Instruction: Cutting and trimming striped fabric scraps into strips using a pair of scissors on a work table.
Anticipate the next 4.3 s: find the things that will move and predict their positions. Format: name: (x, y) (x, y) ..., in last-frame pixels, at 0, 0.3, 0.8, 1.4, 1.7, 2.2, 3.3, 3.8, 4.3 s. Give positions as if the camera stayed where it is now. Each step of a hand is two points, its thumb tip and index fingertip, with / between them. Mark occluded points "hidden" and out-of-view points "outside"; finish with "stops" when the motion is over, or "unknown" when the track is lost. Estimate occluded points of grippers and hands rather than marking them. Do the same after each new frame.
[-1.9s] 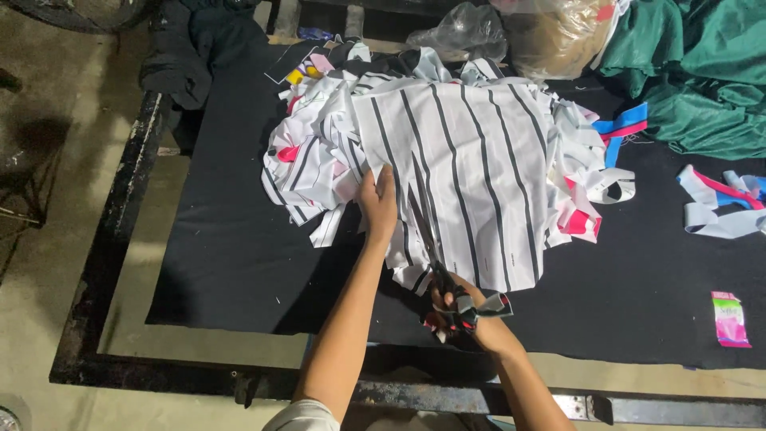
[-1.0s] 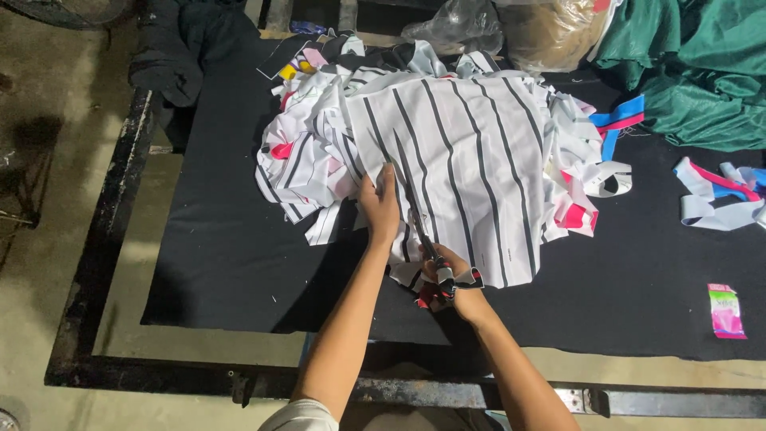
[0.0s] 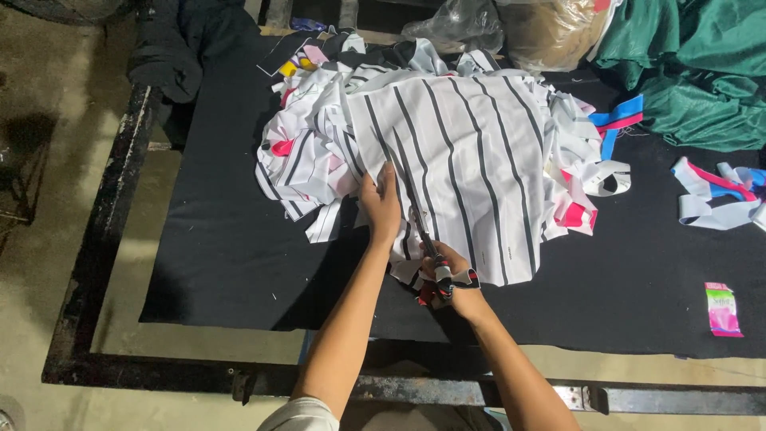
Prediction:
large black scissors: (423, 233) (423, 234) (425, 234) (425, 232) (424, 233) (457, 275) (315, 197) (310, 199) (310, 199)
left hand: (389, 172)/(386, 172) (390, 174)/(386, 171) (390, 172)/(386, 172) (389, 172)/(384, 170) (389, 172)/(383, 171) (378, 168)/(375, 164) (379, 168)/(364, 171) (368, 182)/(354, 190) (384, 167)/(381, 170)
right hand: (425, 260)/(420, 245) (421, 257)/(417, 242) (426, 259)/(422, 242) (424, 258)/(421, 243) (424, 263)/(422, 247) (479, 326)/(458, 312) (307, 247)/(319, 208) (404, 189)/(402, 165) (530, 176)/(533, 169)

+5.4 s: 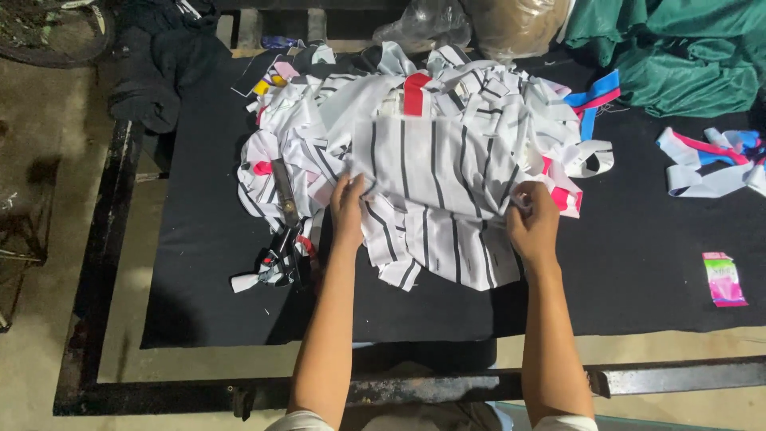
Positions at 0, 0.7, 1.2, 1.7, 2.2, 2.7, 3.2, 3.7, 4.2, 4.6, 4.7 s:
large black scissors: (290, 215) (290, 215) (290, 215) (290, 215) (290, 215) (290, 215) (290, 215) (293, 219) (304, 232) (422, 233) (452, 223)
white fabric piece with black stripes: (438, 198) (436, 202) (443, 222) (449, 240) (453, 243) (463, 178) (460, 190) stops
left hand: (362, 175)/(353, 173) (372, 180)/(374, 189) (380, 185)/(379, 188) (386, 217)/(370, 181) (379, 233)/(383, 222) (369, 162)/(352, 142) (396, 194)/(369, 178) (394, 201)/(377, 184) (390, 196)/(376, 186) (377, 187)/(375, 187) (378, 187)/(376, 189)
right hand: (513, 206)/(517, 192) (509, 200)/(514, 190) (497, 215)/(506, 175) (509, 232)/(504, 212) (531, 225)/(520, 221) (520, 134)/(552, 92) (351, 240)/(351, 215) (284, 272)/(298, 238) (316, 256)/(314, 258) (421, 256)/(406, 249) (449, 254)/(433, 244)

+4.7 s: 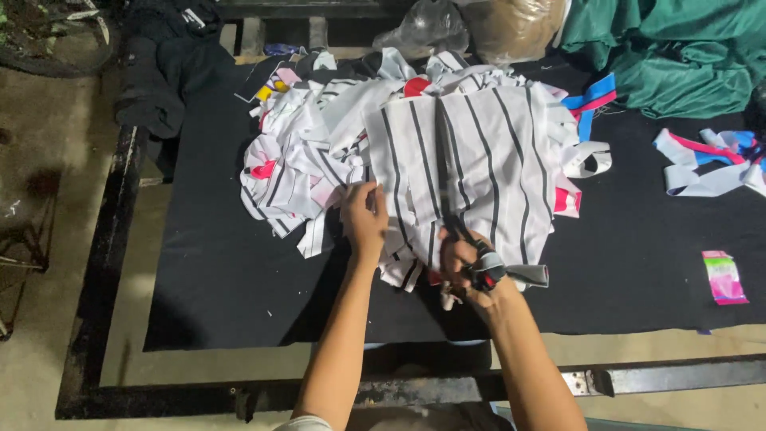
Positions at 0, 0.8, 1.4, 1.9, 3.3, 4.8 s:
large black scissors: (454, 219) (445, 225) (436, 224) (443, 235) (439, 272) (423, 231)
left hand: (380, 185)/(378, 188) (386, 188)/(381, 203) (384, 180)/(374, 195) (387, 181)/(377, 199) (385, 178)/(377, 201) (387, 184)/(391, 194)
right hand: (451, 250)/(435, 240) (460, 269)/(436, 247) (457, 264)/(432, 268) (457, 257)/(435, 267) (445, 308)/(435, 299) (417, 257)/(411, 258)

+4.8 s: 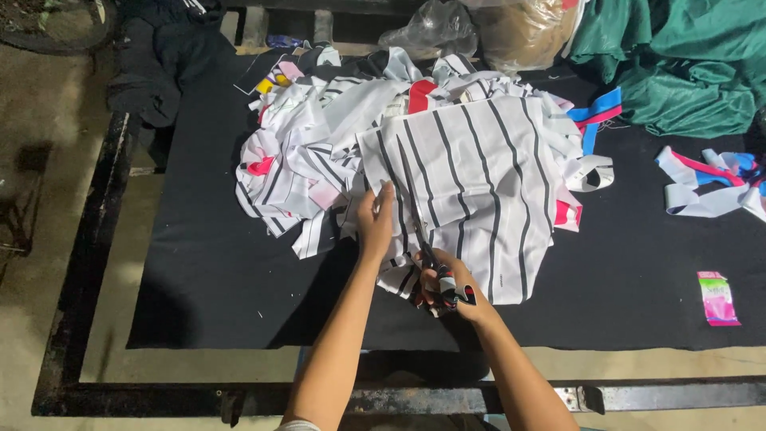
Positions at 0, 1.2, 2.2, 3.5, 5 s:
left hand: (387, 190)/(391, 199) (388, 181)/(391, 186) (387, 179)/(392, 188) (387, 182)/(387, 184) (390, 179)/(394, 186)
right hand: (416, 268)/(409, 267) (417, 278)/(424, 294) (423, 273)/(416, 275) stops

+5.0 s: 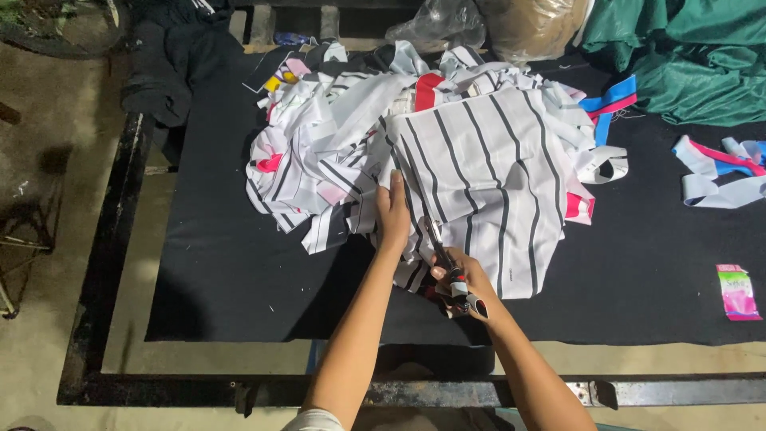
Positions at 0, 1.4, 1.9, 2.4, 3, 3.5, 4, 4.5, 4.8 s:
large black scissors: (434, 238) (466, 302) (555, 207) (549, 199) stops
white fabric piece with black stripes: (476, 188) (472, 208) (466, 211) (458, 201) (433, 208) (426, 232) (439, 226) (464, 242) (492, 221)
left hand: (397, 175)/(401, 183) (368, 173)/(373, 177) (361, 171)/(361, 171) (362, 166)/(363, 169) (380, 165)/(380, 160) (389, 188)/(396, 181) (388, 181)/(375, 187) (399, 212)/(390, 230) (395, 179)/(400, 194)
right hand: (428, 271)/(428, 271) (484, 356)/(473, 338) (550, 245)/(565, 225) (535, 223)/(551, 195) (422, 237)/(414, 209) (450, 211)/(452, 203) (497, 209)/(509, 195) (524, 251)/(541, 247) (592, 188)/(603, 175)

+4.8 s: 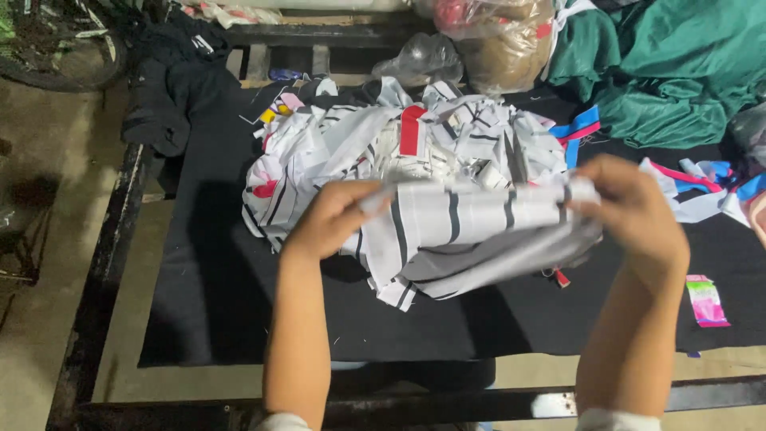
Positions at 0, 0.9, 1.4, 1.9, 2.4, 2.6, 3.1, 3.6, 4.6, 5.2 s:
large black scissors: (521, 168) (521, 168) (521, 168) (521, 168) (521, 168) (527, 205) (530, 208) (525, 214) (523, 189) (477, 157)
white fabric piece with black stripes: (473, 233) (438, 201) (438, 204) (440, 206) (444, 212) (444, 210) (445, 214) (445, 211) (445, 214) (438, 211)
left hand: (384, 197)/(389, 210) (381, 210)/(376, 190) (370, 215)/(378, 202) (381, 208)/(374, 204) (380, 205)/(372, 206) (401, 212)/(394, 194) (378, 198)/(363, 193) (377, 201)/(363, 200) (393, 204)/(371, 186) (387, 217)/(364, 180)
right hand: (561, 202)/(569, 190) (468, 230)/(463, 208) (467, 238)/(476, 198) (431, 240)/(435, 232) (517, 225)/(526, 212) (527, 232)/(542, 226) (519, 250)/(535, 237) (523, 243)/(533, 227) (534, 222)/(529, 212) (545, 219)/(469, 216)

